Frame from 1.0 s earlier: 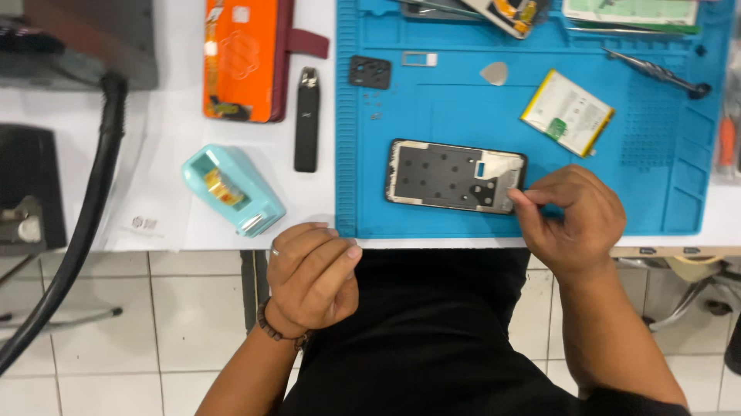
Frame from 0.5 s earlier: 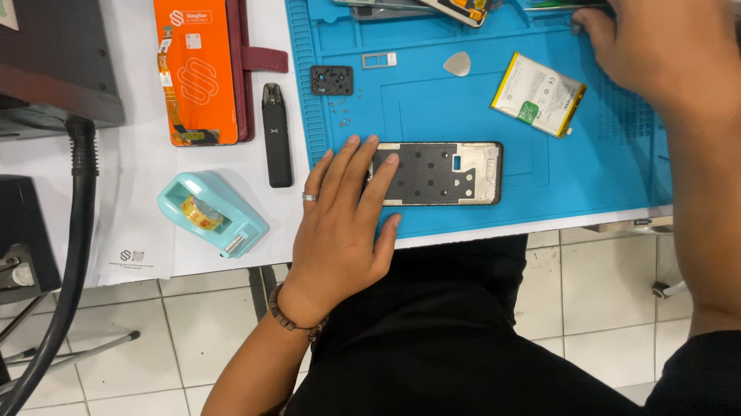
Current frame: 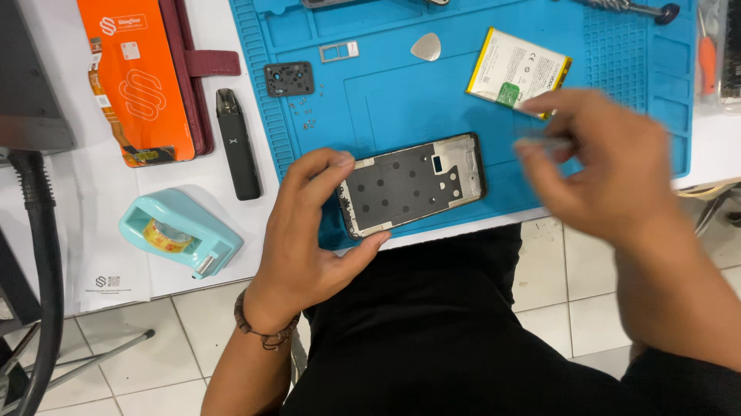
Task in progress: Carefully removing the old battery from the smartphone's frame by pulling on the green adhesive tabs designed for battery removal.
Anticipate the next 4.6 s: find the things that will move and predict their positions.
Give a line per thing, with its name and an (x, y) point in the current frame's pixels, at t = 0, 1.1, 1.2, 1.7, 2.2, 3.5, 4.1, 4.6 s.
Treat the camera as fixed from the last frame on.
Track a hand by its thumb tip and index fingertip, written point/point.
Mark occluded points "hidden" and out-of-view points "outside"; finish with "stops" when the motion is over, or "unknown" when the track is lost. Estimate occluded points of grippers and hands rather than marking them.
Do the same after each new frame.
smartphone frame: (412, 185) (331, 191) (330, 196) (341, 223) (338, 217) (333, 189) stops
metal tweezers: (553, 146) (458, 183) (452, 191) (435, 180) (430, 172) (427, 182) (426, 185) (420, 183)
left hand: (385, 229)/(350, 163) (374, 216)/(276, 157) (372, 225)/(290, 157) (391, 241)/(297, 175) (379, 227)/(254, 170) (354, 194)/(263, 149) stops
right hand: (539, 132)/(543, 102) (469, 188)/(457, 172) (462, 193)/(450, 174) (447, 180)/(444, 181) (448, 167)/(439, 173) (442, 182)/(443, 185) (438, 186)/(440, 187) (438, 179)/(433, 187)

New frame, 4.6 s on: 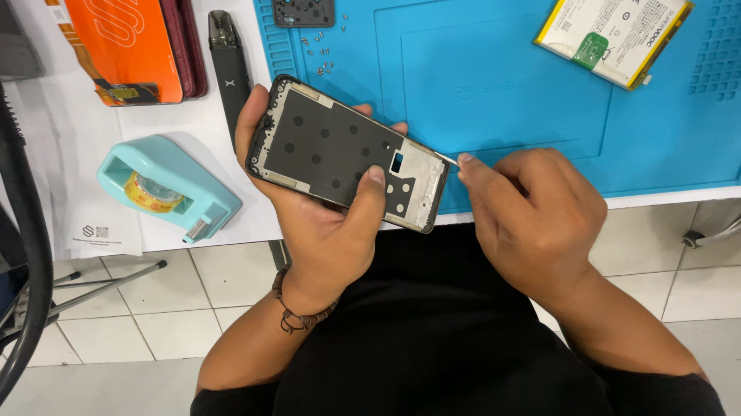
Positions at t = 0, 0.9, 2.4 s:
smartphone frame: (347, 154) (363, 154) (454, 144)
metal tweezers: (456, 163) (554, 87) hidden
right hand: (475, 156)/(468, 165) (577, 96)/(568, 83) (488, 183)/(506, 115)

